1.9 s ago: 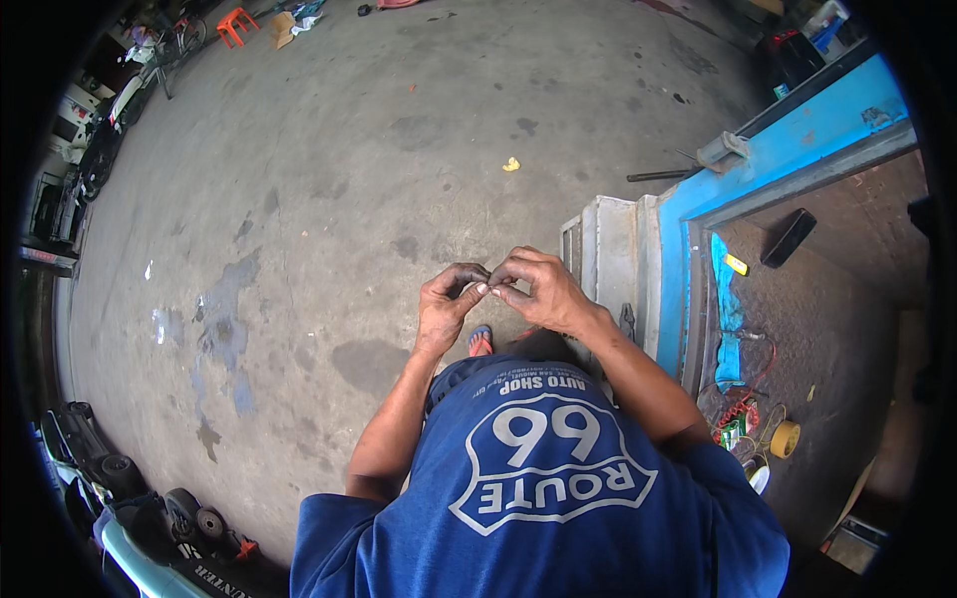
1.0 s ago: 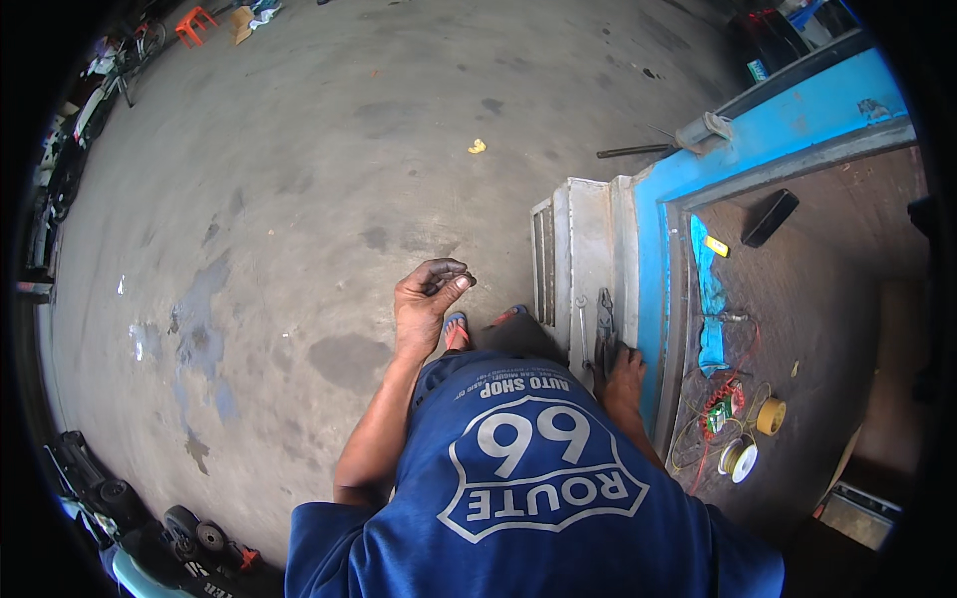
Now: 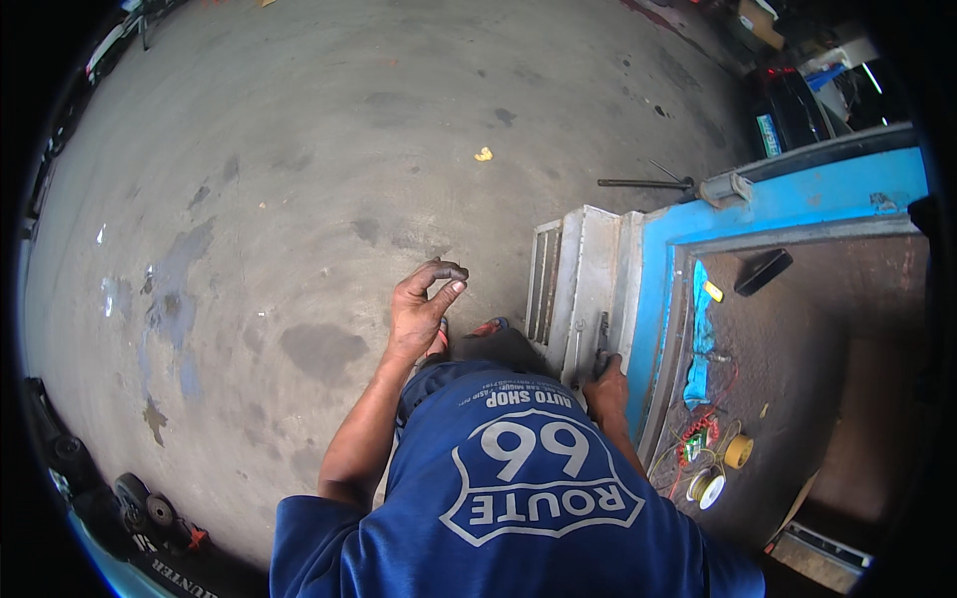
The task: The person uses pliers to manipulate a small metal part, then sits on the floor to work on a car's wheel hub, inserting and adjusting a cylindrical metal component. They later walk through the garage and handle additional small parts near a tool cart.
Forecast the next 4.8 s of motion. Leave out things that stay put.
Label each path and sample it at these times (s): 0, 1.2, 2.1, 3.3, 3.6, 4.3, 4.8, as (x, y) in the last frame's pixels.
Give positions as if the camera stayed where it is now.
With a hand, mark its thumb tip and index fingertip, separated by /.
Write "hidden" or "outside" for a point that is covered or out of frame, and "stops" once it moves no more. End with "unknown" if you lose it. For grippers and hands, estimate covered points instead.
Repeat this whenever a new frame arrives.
dark metal pliers: (601, 347) (451, 295) (483, 350) (525, 345) (513, 344) (501, 341) (499, 340)
thin wire loop: (464, 281) (437, 251) (459, 259) (495, 260) (491, 254) stops
left hand: (464, 287)/(463, 279) (436, 259)/(431, 250) (448, 263)/(442, 235) (487, 266)/(463, 239) (483, 260)/(461, 231) (480, 265)/(467, 240) (481, 266)/(467, 244)
right hand: (591, 374)/(608, 363) (498, 326)/(498, 314) (526, 358)/(528, 311) (525, 348)/(519, 336) stops

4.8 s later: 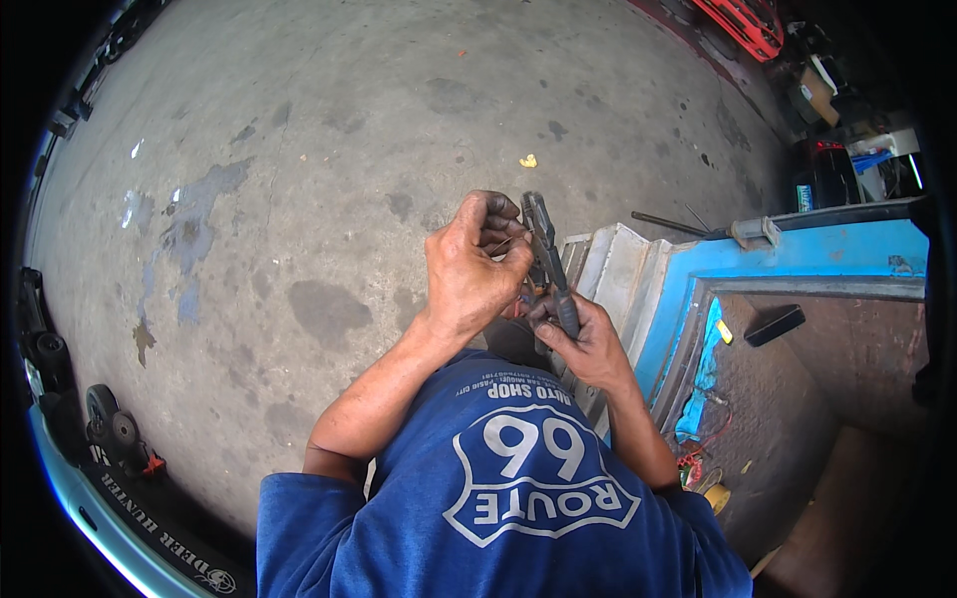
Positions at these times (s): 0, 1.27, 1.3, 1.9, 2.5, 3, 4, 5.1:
dark metal pliers: (547, 262) (547, 269) (547, 269) (556, 267) (563, 260) (552, 264) (604, 268) (646, 309)
thin wire loop: (525, 235) (524, 241) (524, 241) (533, 243) (498, 236) (490, 241) (481, 235) (512, 211)
left hand: (517, 239)/(510, 214) (520, 243)/(511, 223) (520, 243)/(511, 222) (527, 246)/(522, 224) (498, 247)/(491, 224) (487, 248)/(485, 224) (477, 242)/(476, 220) (505, 212)/(502, 193)
right hand: (536, 329)/(537, 317) (533, 333)/(539, 314) (533, 333)/(539, 313) (530, 323)/(542, 296) (537, 307)/(541, 293) (531, 311)/(538, 294) (589, 292)/(619, 276) (548, 277)/(539, 262)

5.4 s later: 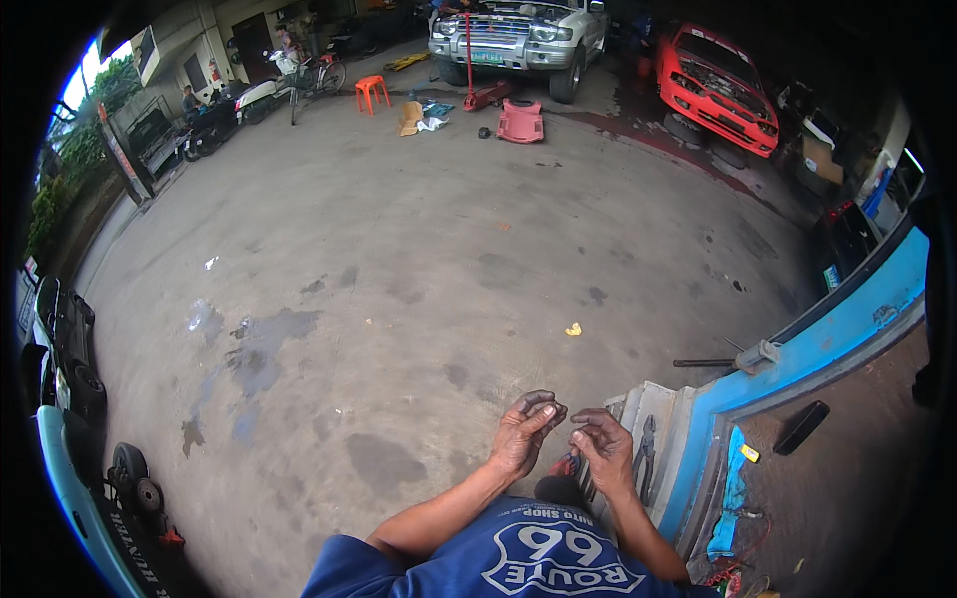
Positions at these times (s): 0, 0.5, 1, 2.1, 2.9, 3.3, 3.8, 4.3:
thin wire loop: (558, 408) (551, 408) (563, 421) (565, 434) stops
left hand: (549, 409)/(548, 396) (546, 409)/(548, 396) (561, 420)/(566, 414) (555, 427)/(557, 429) stops
right hand: (578, 432)/(576, 421) (597, 435)/(595, 418) (590, 416)/(586, 409) (581, 430)/(578, 422) stops

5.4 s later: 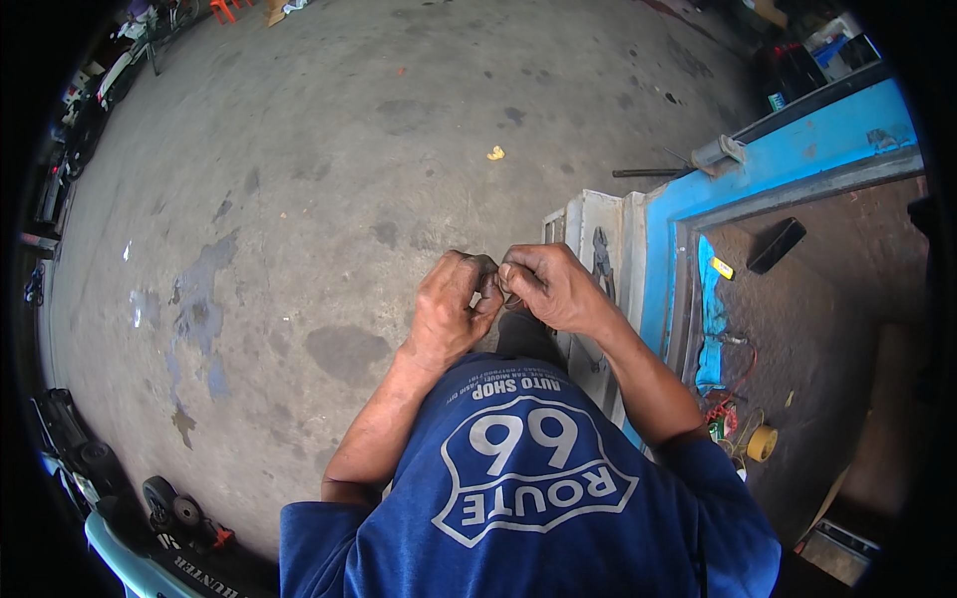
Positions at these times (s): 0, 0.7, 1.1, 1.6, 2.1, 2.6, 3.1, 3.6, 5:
thin wire loop: (499, 289) (494, 276) (500, 282) (487, 267) (533, 246) (609, 213) (565, 108) (576, 37) hidden
left hand: (487, 279)/(489, 270) (486, 274)/(481, 264) (488, 279)/(490, 274) (474, 267)/(471, 259) (536, 242)/(531, 237) (599, 204)/(602, 202) (556, 108)/(560, 109) (566, 31)/(571, 35) (739, 95)/(737, 92)
right hand: (502, 278)/(511, 282) (504, 271)/(510, 267) (506, 273)/(508, 276) (499, 269)/(499, 253) (541, 250)/(556, 257) (621, 213)/(613, 219) (574, 104)/(570, 108) (588, 39)/(589, 42) (733, 141)/(725, 149)

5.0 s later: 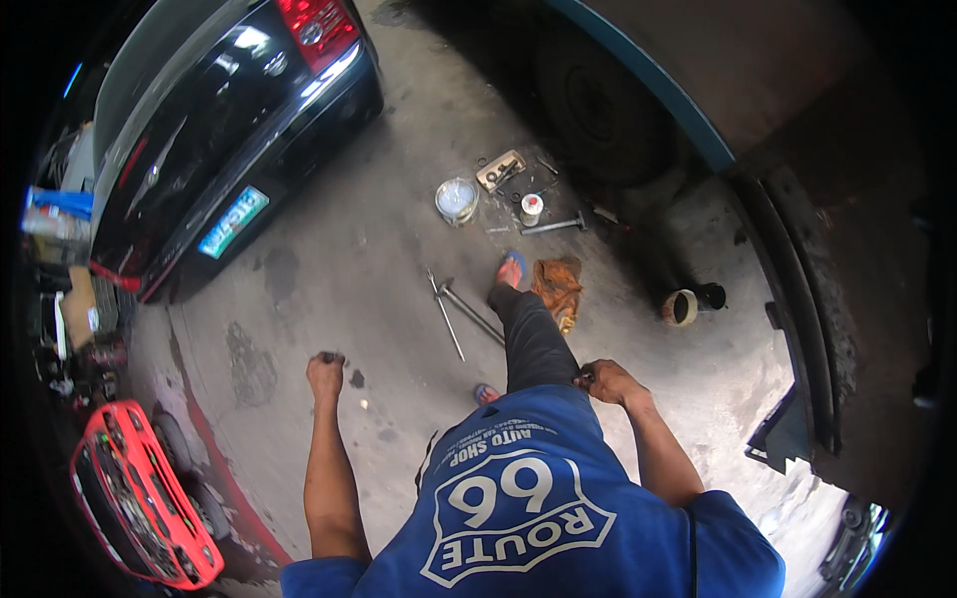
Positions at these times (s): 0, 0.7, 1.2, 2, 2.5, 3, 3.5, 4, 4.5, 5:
thin wire loop: hidden hidden (476, 109) (508, 96) (534, 93) (525, 87) (533, 102) (531, 111) stops
cylindrical metal spacer ring: hidden (515, 196) (515, 196) (515, 196) (540, 159) (569, 120) hidden hidden hidden hidden
left hand: (341, 357)/(333, 360) (423, 111)/(416, 111) (475, 111)/(472, 108) (506, 97)/(506, 94) (531, 95)/(532, 91) (522, 89)/(522, 86) (527, 103)/(529, 100) (528, 112)/(531, 109) stops
right hand: (575, 381)/(582, 375) (502, 200)/(505, 204) (432, 223)/(436, 222) (465, 230)/(467, 230) (514, 193)/(519, 197) (569, 122)/(581, 125) (598, 102)/(610, 112) stops

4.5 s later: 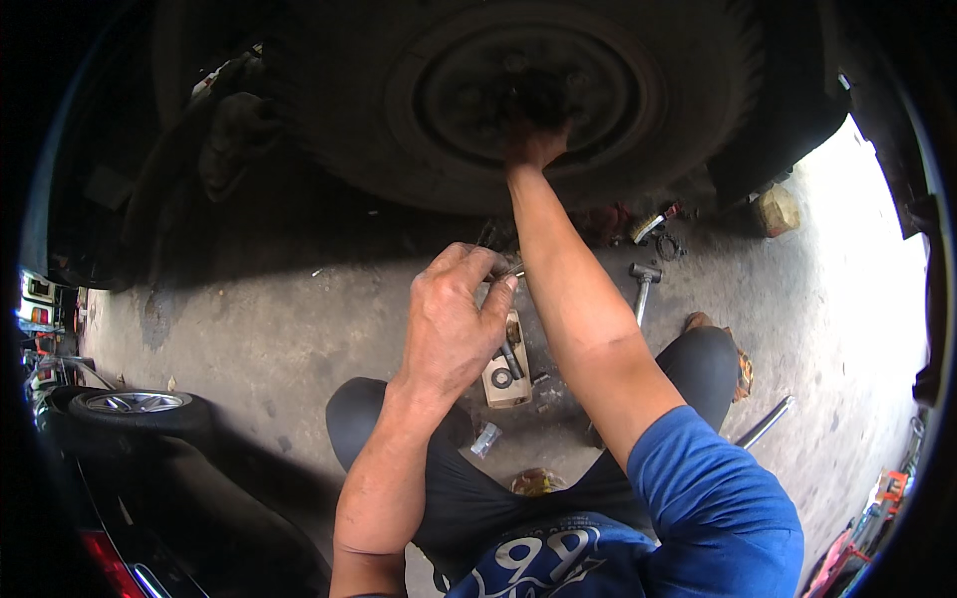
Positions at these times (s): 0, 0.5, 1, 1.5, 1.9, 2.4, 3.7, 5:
thin wire loop: (514, 274) (515, 269) (512, 271) (534, 279) (487, 245) (589, 303) (605, 324) hidden
left hand: (507, 283)/(501, 271) (506, 281)/(501, 268) (513, 283)/(506, 269) (535, 290)/(527, 279) (485, 256)/(476, 247) (587, 311)/(588, 291) (604, 333)/(610, 322) (560, 301)/(586, 293)
right hand: (512, 96)/(553, 90) (514, 95)/(547, 90) (527, 120)/(539, 115) (518, 108)/(529, 101) (530, 153)/(534, 164) (624, 306)/(636, 307) (632, 319)/(629, 307) (626, 310)/(612, 301)

